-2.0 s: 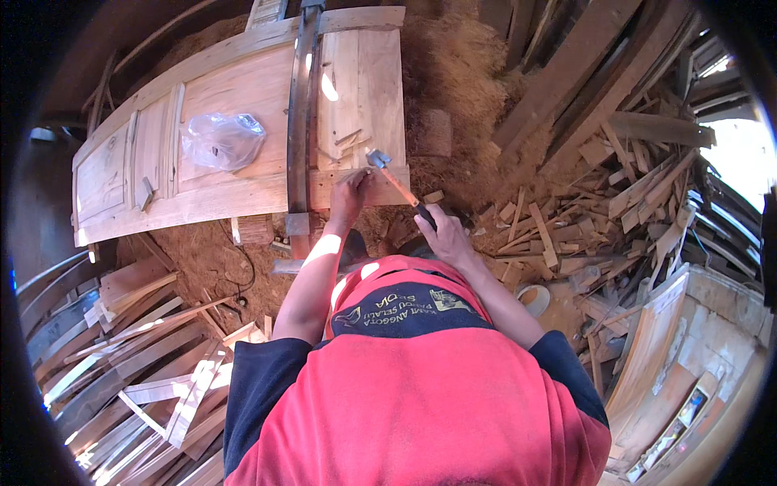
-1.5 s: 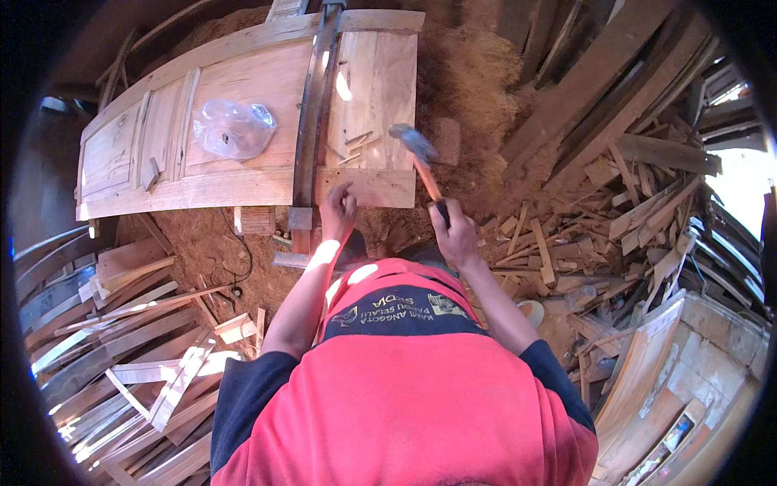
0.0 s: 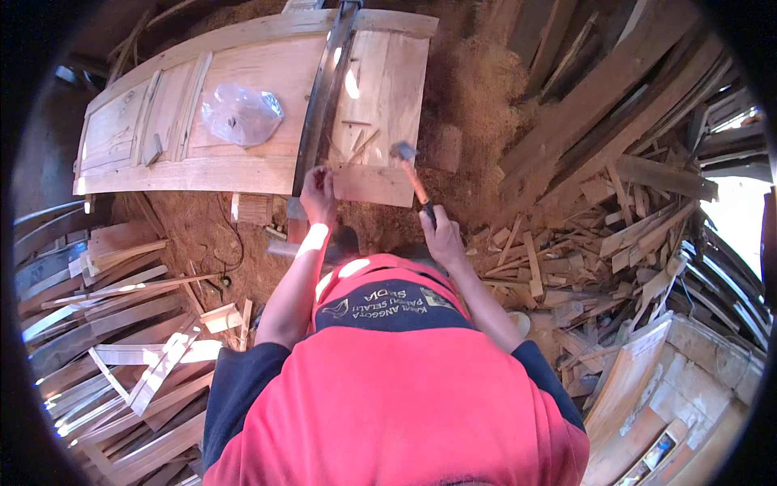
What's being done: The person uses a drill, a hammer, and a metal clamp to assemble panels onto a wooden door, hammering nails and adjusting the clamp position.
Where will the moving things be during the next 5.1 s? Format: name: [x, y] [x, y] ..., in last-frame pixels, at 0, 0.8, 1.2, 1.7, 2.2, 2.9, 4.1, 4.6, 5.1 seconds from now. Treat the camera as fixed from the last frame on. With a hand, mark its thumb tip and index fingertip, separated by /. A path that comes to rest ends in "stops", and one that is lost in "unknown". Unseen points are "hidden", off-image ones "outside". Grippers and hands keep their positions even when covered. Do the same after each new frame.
claw hammer with orange and black handle: [416, 185] [402, 191] [382, 184] [418, 199] [372, 182] [424, 201] [402, 196] [425, 208] [451, 199]
thin wooden peg: [356, 123] [356, 123] [356, 123] [356, 123] [356, 123] [356, 123] [361, 123] [359, 131] [292, 122]
left hand: [332, 173]/[328, 169] [340, 167]/[339, 161] [338, 172]/[336, 165] [320, 175]/[314, 166] [297, 172]/[297, 163] [329, 159]/[329, 139] [354, 135]/[353, 125] [367, 143]/[365, 141] [300, 132]/[296, 127]
right hand: [424, 215]/[433, 216] [414, 220]/[420, 218] [386, 214]/[390, 199] [392, 213]/[395, 208] [384, 213]/[390, 208] [422, 237]/[426, 244] [403, 225]/[408, 213] [425, 241]/[430, 236] [405, 219]/[406, 211]

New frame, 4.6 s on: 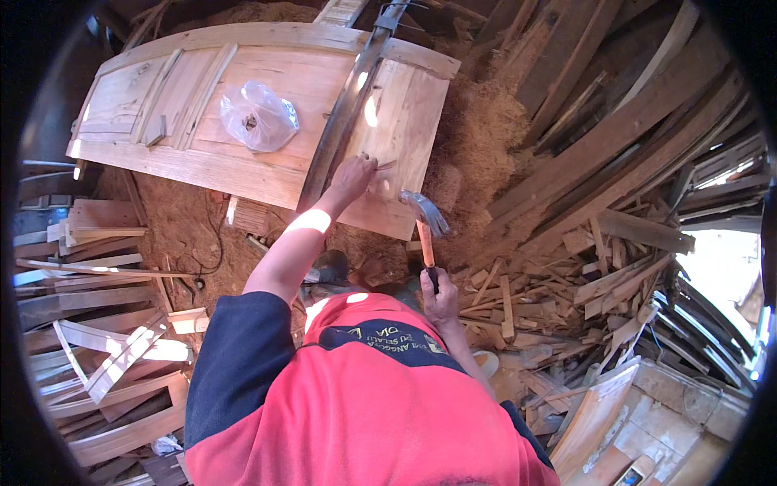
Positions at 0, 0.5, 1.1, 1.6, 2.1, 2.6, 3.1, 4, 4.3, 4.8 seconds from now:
claw hammer with orange and black handle: [426, 243] [458, 238] [374, 212] [387, 200] [384, 209] [370, 215] [459, 208] [458, 151] [435, 98] [420, 64]
thin wooden peg: [368, 158] [308, 137] [291, 176] [289, 178] [288, 181] [292, 177] [322, 143] [395, 55] [398, 57] hidden
left hand: [374, 171]/[372, 169] [314, 149]/[311, 142] [296, 185]/[290, 181] [295, 189]/[289, 185] [296, 190]/[289, 187] [297, 187]/[290, 181] [330, 144]/[327, 135] [403, 55]/[400, 51] [400, 59]/[400, 53] [379, 63]/[382, 50]
right hand: [424, 274]/[427, 270] [413, 252]/[413, 245] [388, 237]/[396, 231] [397, 237]/[403, 233] [387, 238]/[394, 227] [388, 239]/[398, 236] [455, 238]/[456, 247] [450, 172]/[451, 186] [433, 121]/[435, 128] [423, 80]/[428, 85]

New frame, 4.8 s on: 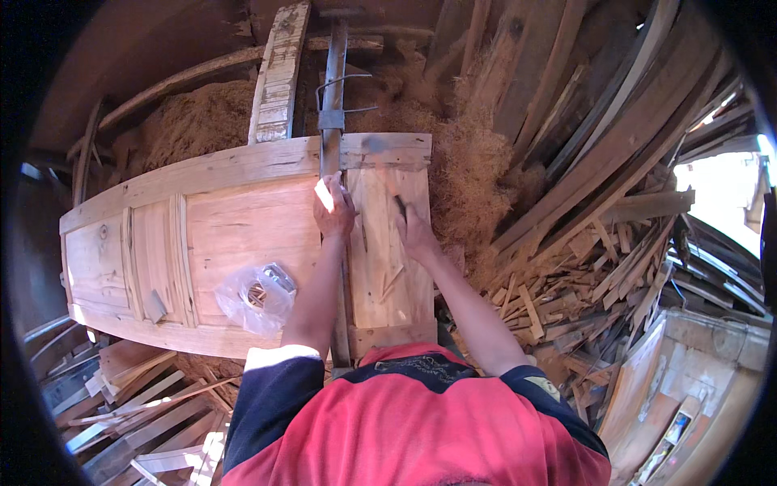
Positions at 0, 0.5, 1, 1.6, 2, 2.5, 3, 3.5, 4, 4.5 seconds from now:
claw hammer with orange and black handle: [390, 182] [389, 183] [379, 192] [384, 165] [377, 178] [386, 174] [406, 216] [435, 263] [432, 264] [429, 250]
left hand: [343, 189]/[341, 173] [342, 192]/[342, 176] [341, 192]/[339, 178] [336, 195]/[335, 182] [338, 193]/[336, 178] [334, 196]/[333, 175] [336, 189]/[328, 170] [368, 174]/[369, 168] [392, 148]/[388, 146] [397, 162]/[391, 147]
right hand: [402, 208]/[407, 204] [405, 207]/[411, 204] [397, 215]/[407, 217] [392, 207]/[400, 208] [388, 215]/[396, 216] [391, 211]/[396, 212] [414, 254]/[420, 260] [438, 296]/[439, 307] [436, 299]/[438, 308] [437, 286]/[441, 287]

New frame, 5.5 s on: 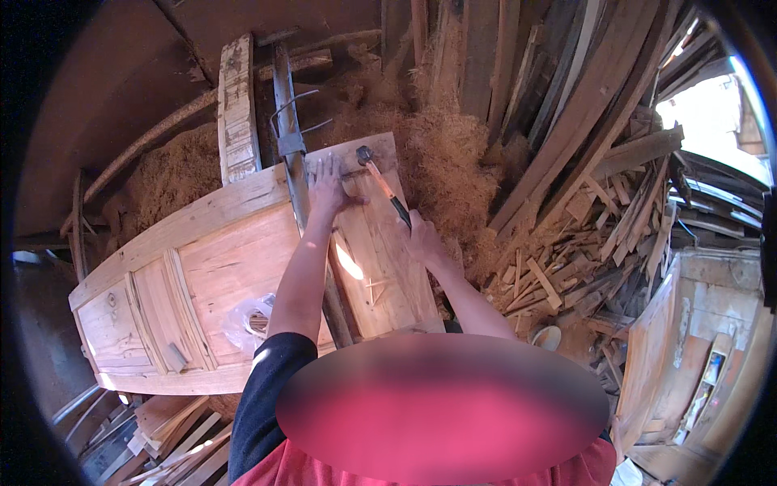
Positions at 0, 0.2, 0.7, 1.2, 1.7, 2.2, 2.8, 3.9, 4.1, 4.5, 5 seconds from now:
claw hammer with orange and black handle: [385, 187] [421, 172] [424, 196] [390, 188] [381, 177] [394, 185] [387, 184] [483, 315] [486, 311] [489, 314] [504, 357]
small bunch of wooden pegs: [376, 290] [376, 290] [376, 290] [376, 290] [376, 290] [376, 290] [376, 290] [380, 287] [374, 303] [352, 278] [361, 312]
left hand: [361, 205]/[333, 156] [364, 207]/[335, 156] [363, 204]/[335, 156] [364, 205]/[336, 158] [360, 205]/[333, 158] [362, 203]/[335, 156] [362, 205]/[335, 159] [385, 301]/[385, 278] [378, 314]/[380, 291] [355, 274]/[350, 267] [364, 309]/[356, 303]
right hand: [398, 222]/[407, 217] [402, 217]/[410, 208] [405, 217]/[407, 213] [403, 218]/[412, 217] [396, 219]/[405, 216] [402, 217]/[407, 216] [397, 220]/[405, 219] [486, 343]/[490, 345] [489, 340]/[490, 342] [497, 345]/[500, 346] [512, 382]/[514, 385]

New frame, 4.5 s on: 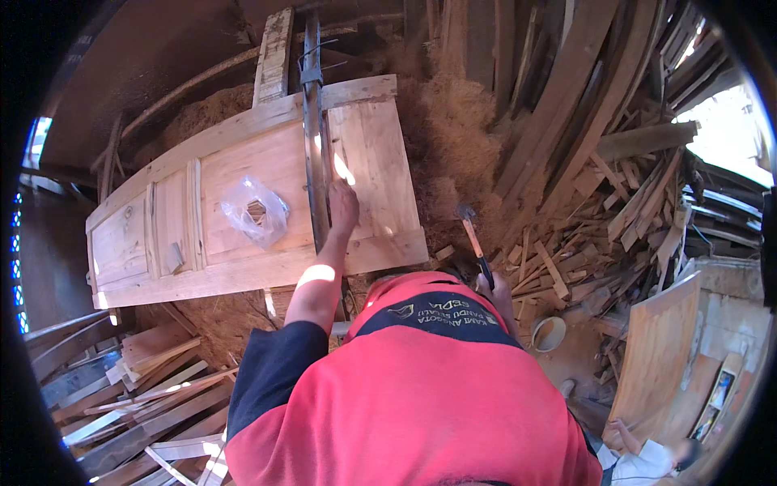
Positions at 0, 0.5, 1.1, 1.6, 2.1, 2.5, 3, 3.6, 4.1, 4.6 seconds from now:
claw hammer with orange and black handle: [475, 242] [492, 308] [491, 297] [490, 301] [402, 319] [280, 379] [305, 418] [245, 409] [201, 400] [155, 369]
clear plastic bag of wooden pegs: [255, 211] [255, 211] [255, 211] [255, 211] [255, 211] [255, 211] [255, 211] [252, 246] [159, 282] [109, 273]
small wooden block: [172, 258] [172, 258] [172, 258] [172, 258] [172, 258] [172, 258] [172, 258] [172, 258] [147, 259] [163, 237]
small bunch of wooden pegs: [344, 185] [348, 220] [324, 245] [245, 204] hidden hidden hidden hidden hidden hidden
left hand: [348, 186]/[345, 181] [352, 221]/[346, 216] [325, 241]/[331, 243] [243, 195]/[237, 199] [333, 327]/[334, 317] [266, 370]/[273, 372] [294, 423]/[300, 426] [235, 402]/[237, 406] [188, 392]/[192, 393] [145, 362]/[148, 364]
right hand: [481, 276]/[486, 283] [500, 338]/[502, 344] [493, 326]/[494, 335] [488, 334]/[491, 340] [415, 359]/[419, 345] [320, 347]/[317, 337] [271, 232]/[285, 188] [234, 232]/[241, 226] [123, 278]/[127, 274] [140, 257]/[143, 237]

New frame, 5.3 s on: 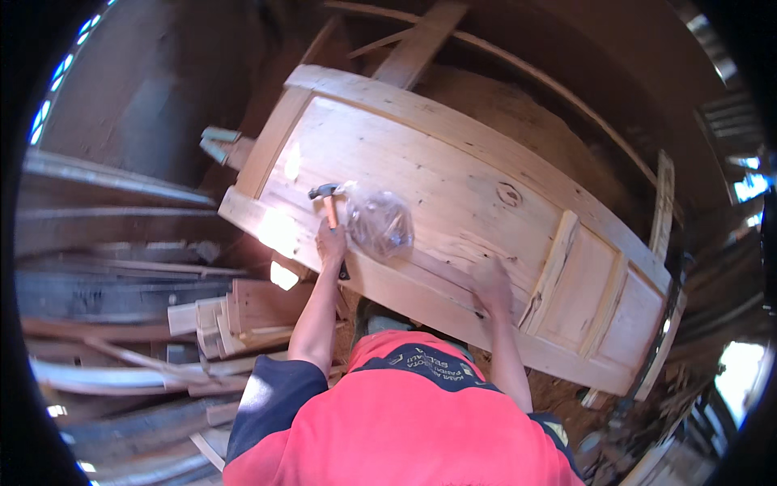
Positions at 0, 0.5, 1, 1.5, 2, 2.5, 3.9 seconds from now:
small wooden block: [486, 272] [440, 227] stops
long metal bar clamp: [664, 328] [664, 328] [664, 328] [664, 328] [664, 328] [664, 328] [640, 344]
left hand: [339, 226]/[331, 218] [336, 203]/[330, 197] [526, 294]/[532, 278] [507, 430]/[512, 422] [571, 404]/[574, 396] [588, 389]/[601, 373] [608, 383]/[604, 380]
right hand: [476, 277]/[496, 257] [470, 321]/[478, 314] [449, 415]/[449, 414] [450, 449]/[448, 447] [484, 438]/[480, 438] [572, 433]/[566, 427] [586, 429]/[587, 427]

